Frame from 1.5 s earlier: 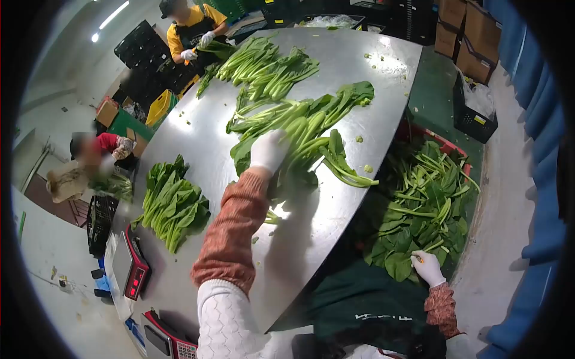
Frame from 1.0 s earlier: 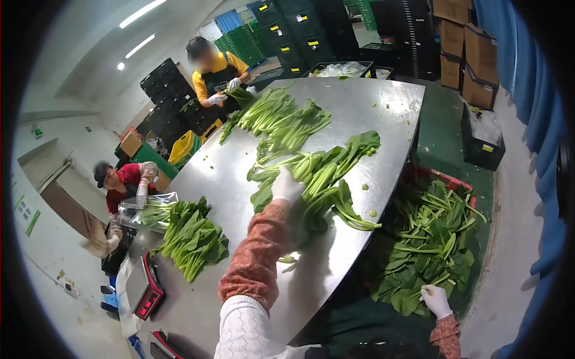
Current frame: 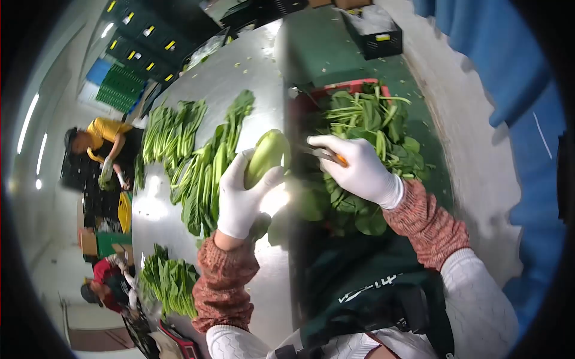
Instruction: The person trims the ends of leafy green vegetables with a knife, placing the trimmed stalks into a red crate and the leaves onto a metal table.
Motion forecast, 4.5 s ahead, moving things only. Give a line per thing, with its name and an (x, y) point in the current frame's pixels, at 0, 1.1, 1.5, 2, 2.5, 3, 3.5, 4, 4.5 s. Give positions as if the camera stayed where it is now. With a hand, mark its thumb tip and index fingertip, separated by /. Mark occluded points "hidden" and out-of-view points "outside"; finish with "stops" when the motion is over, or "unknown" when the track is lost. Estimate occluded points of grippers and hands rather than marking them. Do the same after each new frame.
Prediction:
orange-handled knife: (327, 155) (353, 129) (348, 147) (287, 184) (360, 159) (324, 123) (338, 153) (351, 147) (367, 132)
bunch of bok choy: (267, 166) (337, 144) (311, 170) (163, 231) (220, 191) (265, 160) (305, 167) (299, 183) (193, 252)
left hand: (280, 172)/(266, 155) (339, 154)/(329, 128) (345, 173)/(331, 150) (177, 213)/(159, 203) (225, 178)/(222, 176) (286, 166)/(277, 148) (310, 172)/(303, 162) (313, 179)/(309, 163) (204, 208)/(207, 194)
right hand: (321, 161)/(316, 142) (334, 145)/(329, 124) (321, 167)/(331, 150) (281, 188)/(273, 170) (351, 161)/(353, 151) (299, 135)/(299, 134) (342, 155)/(327, 136) (330, 162)/(319, 155) (349, 142)/(347, 143)

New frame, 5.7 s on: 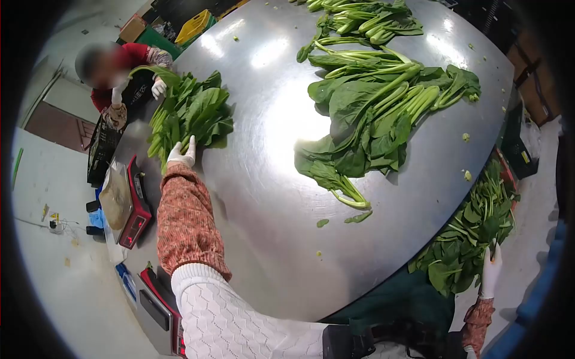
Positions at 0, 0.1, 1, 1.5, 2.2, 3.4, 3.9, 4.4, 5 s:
orange-handled knife: (492, 251) (490, 251) (489, 269) (483, 272) (486, 283) hidden (535, 255) (509, 257) (502, 265)
bunch of bok choy: (193, 117) (195, 115) (216, 116) (216, 116) hidden hidden hidden hidden hidden
bunch of bok choy: hidden hidden hidden (402, 106) (398, 113) (520, 266) (511, 232) (355, 141) (382, 134)
bunch of bok choy: hidden hidden (412, 113) (411, 168) (421, 225) stops
loose leaf with long stalk: hidden hidden hidden hidden hidden hidden (474, 259) (449, 262) (449, 262)
left hand: (176, 139)/(184, 141) (174, 134)/(188, 133) (417, 101)/(390, 47) (403, 168)/(396, 123) (368, 88)/(360, 73) (543, 268)/(537, 263) (521, 253)/(530, 241) (390, 144)/(383, 132) (445, 149)/(432, 142)
right hand: (489, 250)/(494, 240) (486, 251)/(492, 241) (486, 267)/(495, 254) (480, 269)/(488, 258) (485, 279)/(493, 269) unknown

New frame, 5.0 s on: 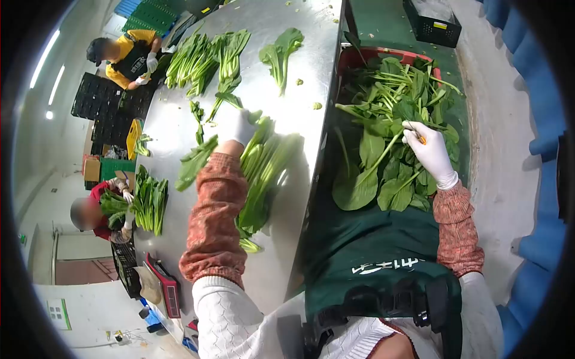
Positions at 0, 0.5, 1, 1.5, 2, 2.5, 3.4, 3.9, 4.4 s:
orange-handled knife: (418, 136) (398, 118) (387, 103) (436, 106) (468, 88) (446, 84) (444, 77) (431, 113) (400, 128)
bunch of bok choy: (216, 148) (231, 87) (356, 147) (401, 149) (436, 150) (373, 158) (226, 230) (161, 208) (162, 210)
bunch of bok choy: (267, 180) (267, 180) (267, 180) (267, 180) (267, 180) (267, 180) (267, 180) (267, 180) (247, 182)
loose dark green leaf: hidden hidden hidden hidden hidden hidden (383, 181) (365, 148) (365, 148)
left hand: (259, 117)/(250, 121) (238, 88)/(234, 70) (364, 128)/(368, 107) (394, 111)/(391, 105) (391, 93)/(383, 84) (396, 134)/(400, 119) (249, 175)/(264, 171) (140, 240)/(142, 230) (232, 165)/(231, 161)
right hand: (406, 133)/(406, 125) (387, 119)/(384, 105) (402, 113)/(390, 85) (421, 108)/(418, 106) (453, 85)/(442, 95) (425, 73)/(403, 63) (420, 79)/(415, 81) (418, 108)/(414, 105) (388, 133)/(382, 123)

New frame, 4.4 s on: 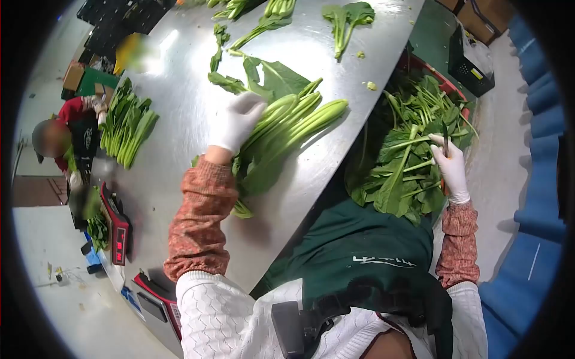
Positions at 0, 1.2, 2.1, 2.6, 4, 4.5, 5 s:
orange-handled knife: (446, 149) (460, 129) (490, 132) (476, 130) (454, 121) (491, 163) (483, 156)
bunch of bok choy: (283, 135) (438, 103) (424, 121) (416, 139) (456, 126) (457, 174) (389, 127)
left hand: (264, 106)/(262, 102) (467, 124)/(474, 97) (446, 84)/(443, 74) (411, 50)/(424, 43) (467, 141)/(473, 118) (492, 157)/(492, 141) (410, 115)/(407, 95)
right hand: (434, 148)/(431, 136) (459, 126)/(456, 120) (482, 122)/(484, 105) (462, 130)/(454, 120) (457, 127)/(455, 118) (495, 146)/(480, 122) (466, 148)/(466, 150)

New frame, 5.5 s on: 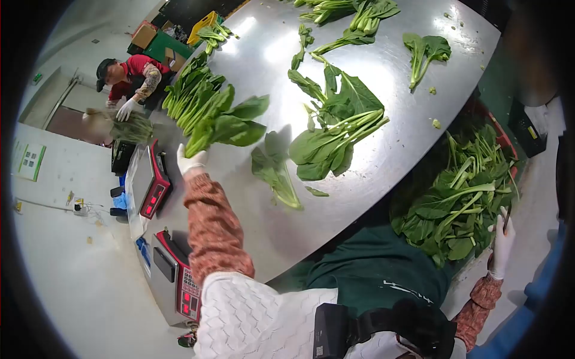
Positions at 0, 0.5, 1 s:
orange-handled knife: (504, 226) (485, 223) (482, 234)
bunch of bok choy: (220, 126) (222, 101) (222, 101)
left hand: (178, 142)/(186, 136) (350, 124)/(335, 94) (288, 173)/(266, 164)
right hand: (498, 217)/(501, 206) (480, 219)/(484, 208) (479, 230)/(481, 223)

